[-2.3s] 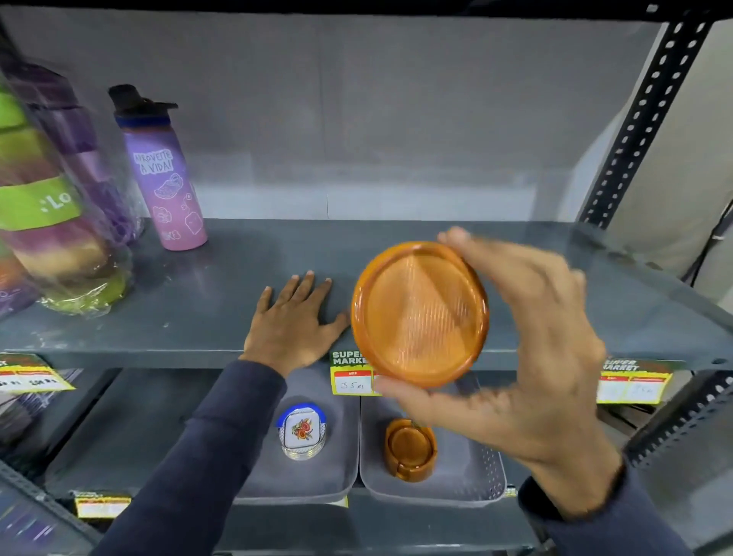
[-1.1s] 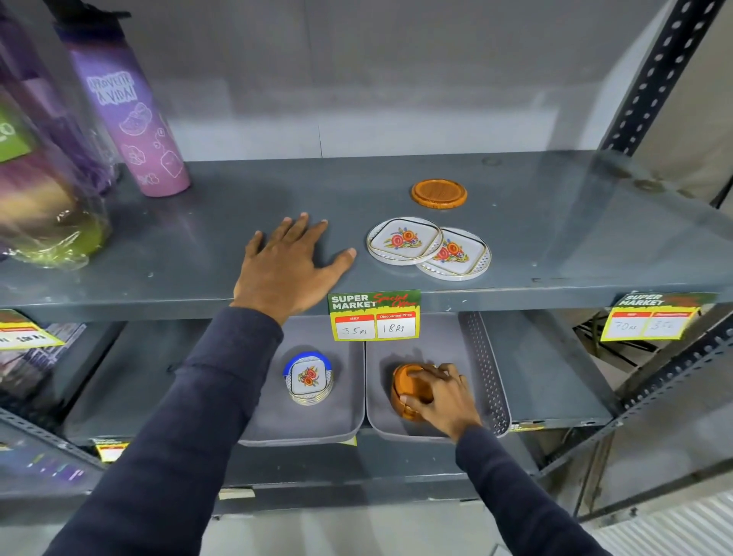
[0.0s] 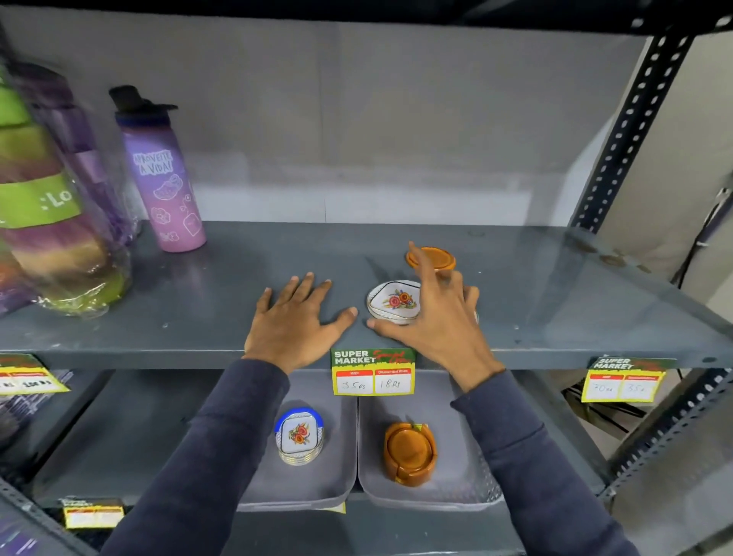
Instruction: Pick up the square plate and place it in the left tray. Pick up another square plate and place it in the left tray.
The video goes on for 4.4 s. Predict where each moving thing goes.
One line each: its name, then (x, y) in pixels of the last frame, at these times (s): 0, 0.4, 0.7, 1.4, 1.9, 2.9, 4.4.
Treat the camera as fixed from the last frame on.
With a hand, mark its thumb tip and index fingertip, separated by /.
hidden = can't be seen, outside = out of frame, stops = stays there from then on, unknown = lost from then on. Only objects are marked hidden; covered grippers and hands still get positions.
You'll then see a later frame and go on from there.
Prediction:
white square floral plate: (397, 302) (401, 299) (394, 227) (325, 355) (293, 455) (298, 434) (292, 430)
white square floral plate: (434, 308) (434, 308) (434, 308) (434, 308) (434, 308) (434, 308) (420, 289)
left hand: (353, 309)/(330, 276) (354, 309)/(329, 277) (337, 303)/(328, 276) (328, 318)/(324, 285) (336, 304)/(331, 280) stops
right hand: (367, 318)/(410, 249) (368, 315)/(411, 258) (346, 286)/(433, 178) (285, 451)/(330, 331) (276, 488)/(293, 447) (293, 457)/(295, 422) (378, 318)/(448, 239)

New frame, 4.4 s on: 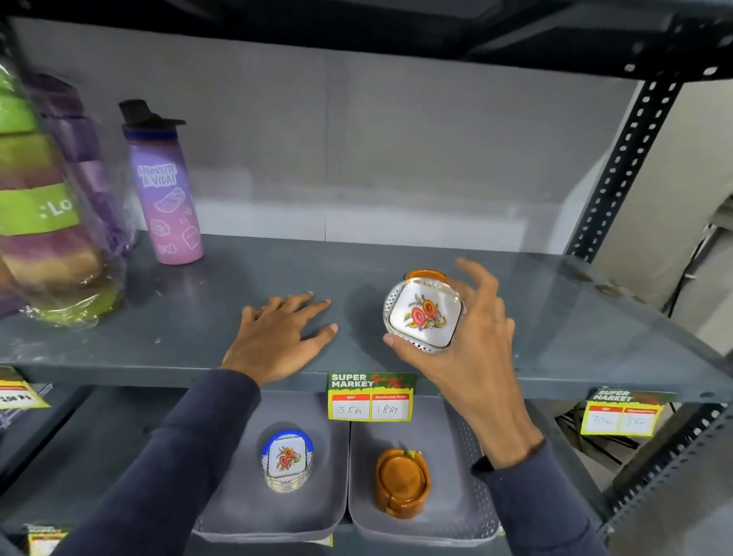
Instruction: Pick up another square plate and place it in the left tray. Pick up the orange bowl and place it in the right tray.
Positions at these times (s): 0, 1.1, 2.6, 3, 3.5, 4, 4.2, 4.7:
white square floral plate: (424, 314) (275, 481) (282, 453) stops
round orange coaster-like bowl: (426, 275) (426, 275) (426, 275) (426, 275) (427, 278) (431, 238) (443, 181) (547, 75)
left hand: (337, 326)/(330, 299) (333, 326)/(329, 300) (334, 325)/(329, 300) (335, 328)/(330, 299) (340, 327)/(334, 291) (338, 321)/(336, 278) (334, 322)/(335, 280) (339, 318)/(330, 286)
right hand: (379, 342)/(452, 264) (243, 541)/(271, 455) (263, 470)/(275, 429) (314, 355)/(360, 289) (405, 281)/(453, 237) (402, 262)/(453, 209) (401, 243)/(479, 161) (432, 232)/(628, 71)

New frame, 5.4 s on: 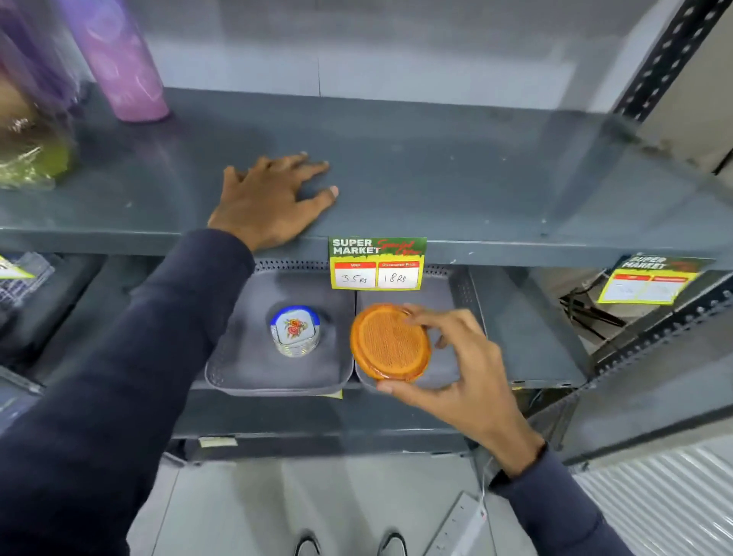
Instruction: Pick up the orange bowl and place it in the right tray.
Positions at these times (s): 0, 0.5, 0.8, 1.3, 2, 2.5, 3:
round orange coaster-like bowl: (389, 343) (405, 340) (405, 336) (401, 332) (369, 310) stops
right hand: (379, 389)/(402, 327) (392, 367)/(403, 340) (393, 365)/(404, 341) (390, 376)/(403, 311) (347, 352)/(350, 295) (298, 359)/(279, 309) (293, 357)/(273, 302)

